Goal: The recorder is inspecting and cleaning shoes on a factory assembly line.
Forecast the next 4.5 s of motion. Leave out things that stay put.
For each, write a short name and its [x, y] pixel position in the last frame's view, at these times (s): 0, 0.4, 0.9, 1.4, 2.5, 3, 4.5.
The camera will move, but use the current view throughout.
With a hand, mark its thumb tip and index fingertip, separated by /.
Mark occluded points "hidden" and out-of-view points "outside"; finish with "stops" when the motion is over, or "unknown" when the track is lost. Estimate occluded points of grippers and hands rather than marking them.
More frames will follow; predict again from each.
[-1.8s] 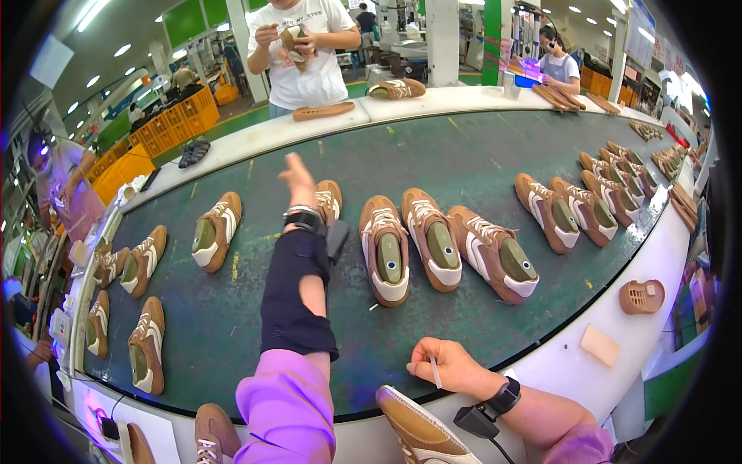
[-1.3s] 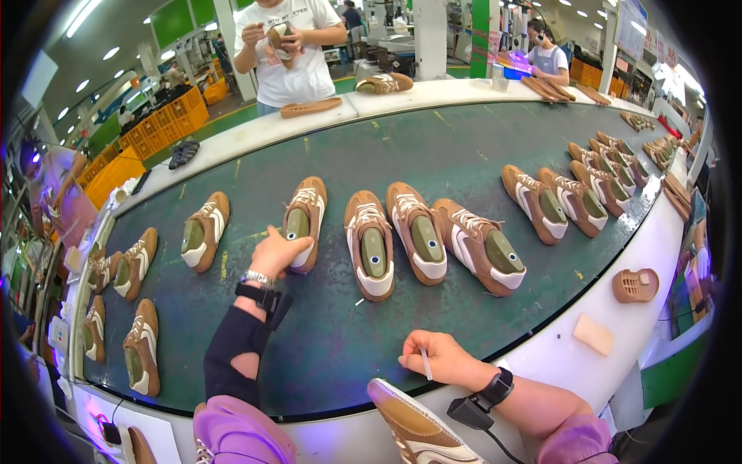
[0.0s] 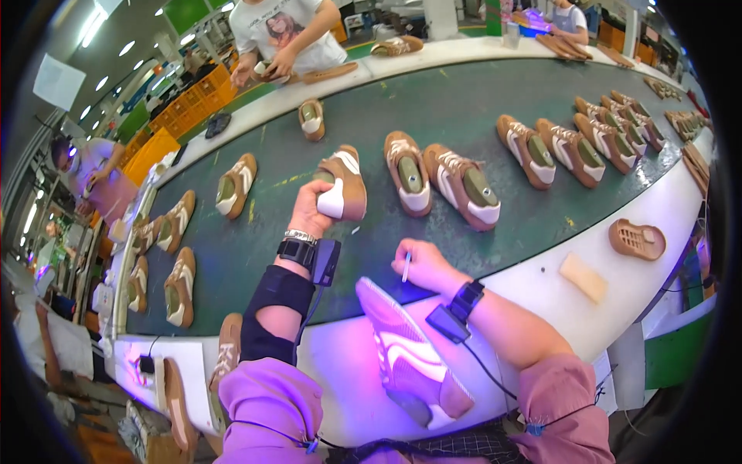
brown sneaker with green last: [343, 184] [288, 342] [304, 370] [304, 369] [310, 364] [368, 359] [365, 365]
brown sneaker with green last: [412, 357] [412, 357] [412, 357] [412, 357] [412, 357] [439, 332] [438, 325]
thin white pen-like tool: [406, 267] [413, 250] hidden hidden outside hidden hidden
left hand: [328, 186]/[336, 179] [288, 379]/[275, 338] [310, 392]/[276, 348] [309, 388]/[288, 349] [315, 386]/[285, 350] [334, 325]/[337, 317] [350, 385]/[337, 308]

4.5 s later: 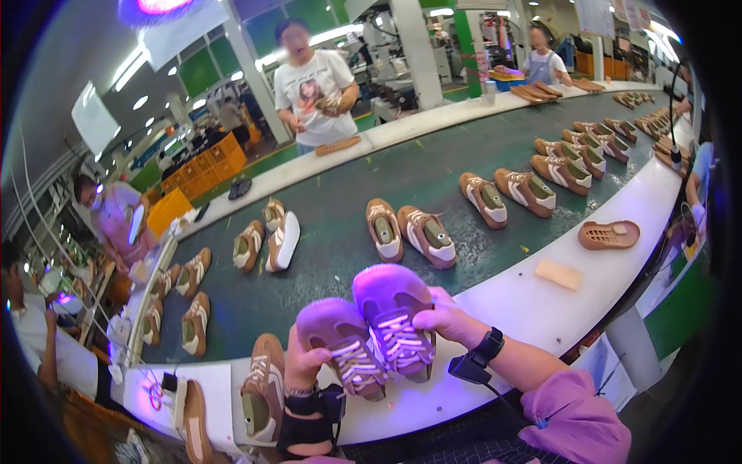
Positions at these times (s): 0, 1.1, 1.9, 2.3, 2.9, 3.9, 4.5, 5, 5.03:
brown sneaker with green last: [344, 346] [367, 323] [376, 329] [376, 326] [342, 326] [384, 437] [389, 430] [388, 384] [391, 383]
brown sneaker with green last: [397, 319] [403, 293] [412, 297] [413, 295] [410, 414] stops
tan rubber cleaning block: [559, 274] [559, 274] [559, 274] [559, 274] [559, 274] [447, 322] [345, 390] [369, 358] [373, 354]
left hand: [331, 354]/[326, 308] [339, 326]/[367, 316] [343, 328]/[373, 316] [345, 328]/[374, 315] [321, 337]/[352, 328] [369, 450]/[384, 431] [365, 439]/[392, 417] [350, 379]/[388, 359] [352, 378]/[390, 358]
right hand: [412, 325]/[390, 296] [440, 301]/[412, 306] [452, 294]/[423, 303] [453, 298]/[423, 303] [444, 340]/[447, 332] [451, 261]/[421, 287] [344, 366]/[347, 354] [384, 340]/[375, 320] [386, 338]/[377, 318]

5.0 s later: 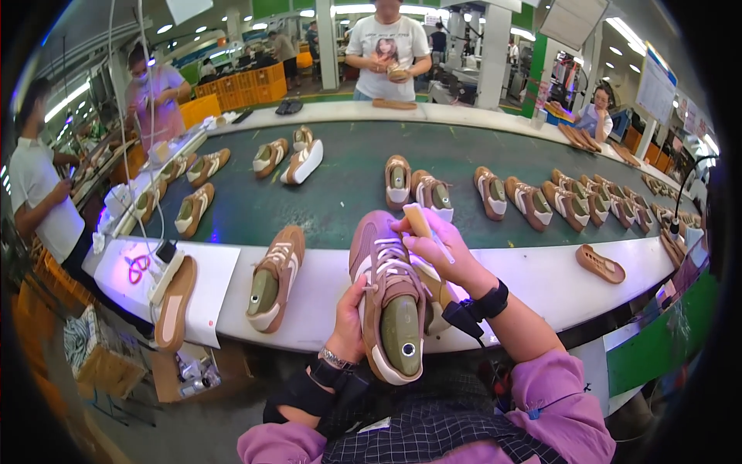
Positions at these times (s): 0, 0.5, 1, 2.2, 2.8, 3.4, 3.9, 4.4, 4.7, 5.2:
brown sneaker with green last: [388, 295] [388, 294] [376, 292] [353, 330] [359, 372] [367, 369] [372, 380] [370, 373] [369, 370] [365, 376]
tan rubber cleaning block: [416, 222] [429, 209] [400, 184] [321, 217] [309, 284] [313, 282] [315, 292] stops
thin white pen-like tool: [441, 244] [445, 231] hidden [336, 227] [329, 286] [343, 286] [342, 300] stops
left hand: [359, 275]/[395, 273] [357, 274]/[392, 274] [350, 272]/[379, 263] [334, 335]/[355, 320] [356, 377]/[360, 353] [369, 384]/[373, 355] [381, 393]/[384, 370] [375, 371]/[377, 354] [376, 390]/[379, 381] [374, 400]/[378, 379]
right hand: [410, 239]/[405, 223] [417, 229]/[413, 214] [395, 204]/[392, 202] [314, 240]/[326, 237] [306, 295]/[318, 298] [311, 292]/[321, 299] [313, 302]/[320, 308] [313, 298]/[327, 308] [309, 302]/[324, 310] [315, 298]/[320, 308]

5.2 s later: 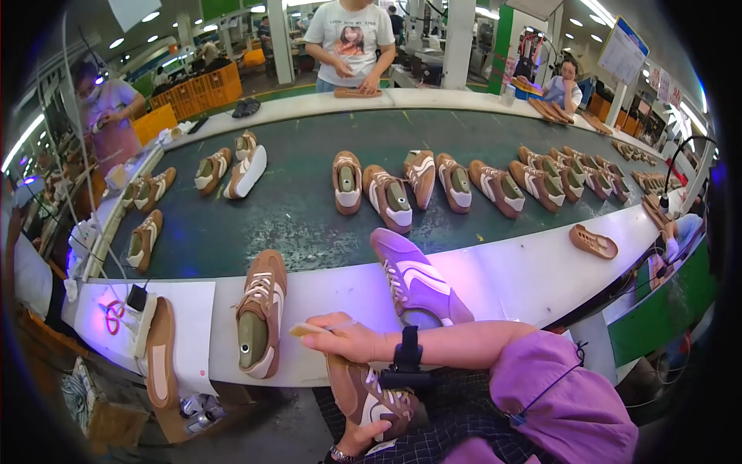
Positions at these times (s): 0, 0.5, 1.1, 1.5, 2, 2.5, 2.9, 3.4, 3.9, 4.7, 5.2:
brown sneaker with green last: [371, 398] [385, 402] [374, 390] [372, 391] [379, 407] [384, 396] [379, 401] [390, 369] [389, 348] [370, 357] [358, 351]
tan rubber cleaning block: [307, 331] [320, 334] [318, 336] [328, 346] [325, 340] [317, 327] [386, 306] [414, 265] [347, 224] [495, 229] [509, 247]
thin white pen-like tool: [336, 333] [345, 340] [350, 346] [358, 349] [358, 347] [352, 319] [351, 287] [349, 246] [348, 207] [500, 242] [473, 215]
left hand: [385, 420]/[384, 397] [392, 409]/[383, 381] [370, 361]/[362, 330] [365, 350]/[358, 323] [391, 416]/[387, 391] [398, 427]/[400, 391] [373, 432]/[393, 380] [371, 389]/[399, 350] [366, 361]/[396, 321] [328, 350]/[381, 330] [319, 345]/[367, 330]
right hand: [305, 340]/[312, 345] [313, 348]/[326, 349] [318, 349]/[327, 344] [322, 359]/[323, 351] [322, 355]/[327, 346] [315, 335]/[319, 343] [374, 275]/[364, 300] [393, 251]/[383, 274] [323, 219]/[325, 243] [483, 243]/[491, 236] [456, 215]/[464, 210]

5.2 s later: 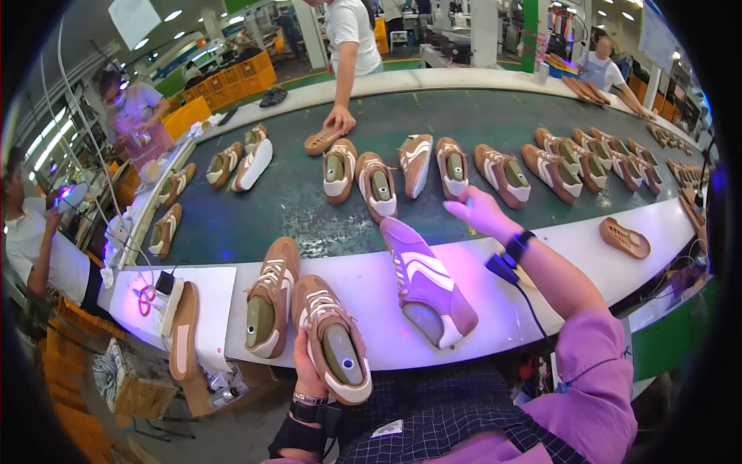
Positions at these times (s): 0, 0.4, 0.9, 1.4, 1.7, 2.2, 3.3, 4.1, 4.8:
brown sneaker with green last: [332, 338] [336, 341] [347, 332] [349, 330] [348, 332] [340, 330] [383, 252] [353, 236] [354, 234]
brown sneaker with green last: [428, 284] [428, 284] [428, 284] [428, 284] [428, 284] [428, 284] [445, 241] [467, 221] [468, 223]
brown sneaker with green last: [415, 164] [412, 161] [381, 154] [229, 296] [235, 300] stops
tan rubber cleaning block: [501, 246] [516, 259] [532, 273] stops
thin white pen-like tool: [468, 208] [466, 180] [461, 134] [243, 192] [348, 198] [457, 275] [491, 231] hidden hidden
left hand: [294, 328]/[344, 319] [304, 337]/[344, 328] [317, 329]/[343, 319] [322, 327]/[345, 315] [318, 330]/[343, 316] [309, 329]/[338, 315] [356, 248]/[379, 237] [320, 237]/[335, 225] [319, 235]/[334, 222]
right hand: [448, 208]/[461, 202] [404, 182]/[416, 184] [428, 144]/[413, 149] [237, 211]/[244, 219] [314, 193]/[320, 206] [429, 277]/[444, 245] [462, 216]/[439, 216] [490, 211]/[471, 205] [489, 214]/[472, 207]

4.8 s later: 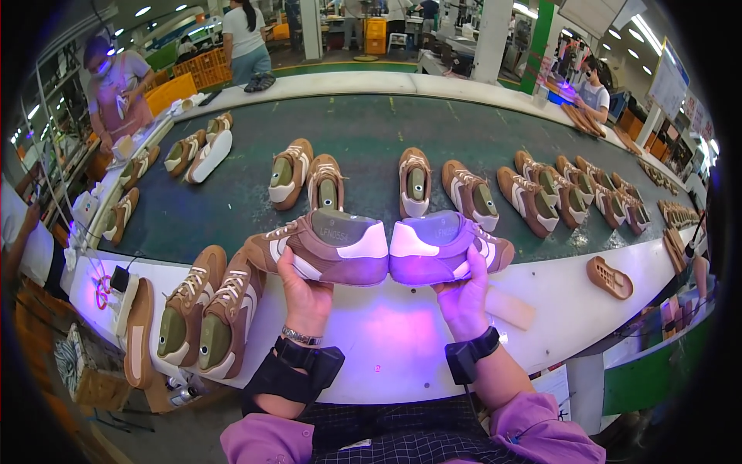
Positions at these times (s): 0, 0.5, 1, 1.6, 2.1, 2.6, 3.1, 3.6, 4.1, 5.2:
brown sneaker with green last: [322, 248] [320, 248] [321, 248] [324, 257] [311, 317] [313, 322] [313, 322] [313, 322] [313, 322] [375, 304]
brown sneaker with green last: [448, 249] [448, 250] [448, 251] [448, 254] [471, 284] [488, 287] [488, 287] [503, 291] [511, 275] [511, 275]
brown sneaker with green last: [290, 173] [290, 173] [290, 173] [290, 173] [290, 173] [290, 173] [281, 174] [276, 174] [352, 238] [442, 300]
thin white pen-like tool: hidden hidden hidden hidden hidden [416, 229] [488, 319] [507, 285] [476, 269] hidden
left hand: [283, 247]/[302, 233] [284, 246]/[303, 233] [286, 246]/[303, 232] [292, 249]/[312, 234] [270, 337]/[289, 321] [269, 197]/[274, 193] [278, 173]/[267, 177] [275, 168]/[273, 168] [348, 284]/[329, 248] [381, 357]/[346, 317]
right hand: [474, 246]/[455, 234] [475, 248]/[455, 236] [474, 250]/[457, 238] [474, 244]/[456, 233] [512, 283]/[497, 280] [402, 246]/[401, 237] [469, 316]/[470, 303] [491, 280]/[498, 271] [454, 268]/[435, 253] [472, 299]/[428, 290]

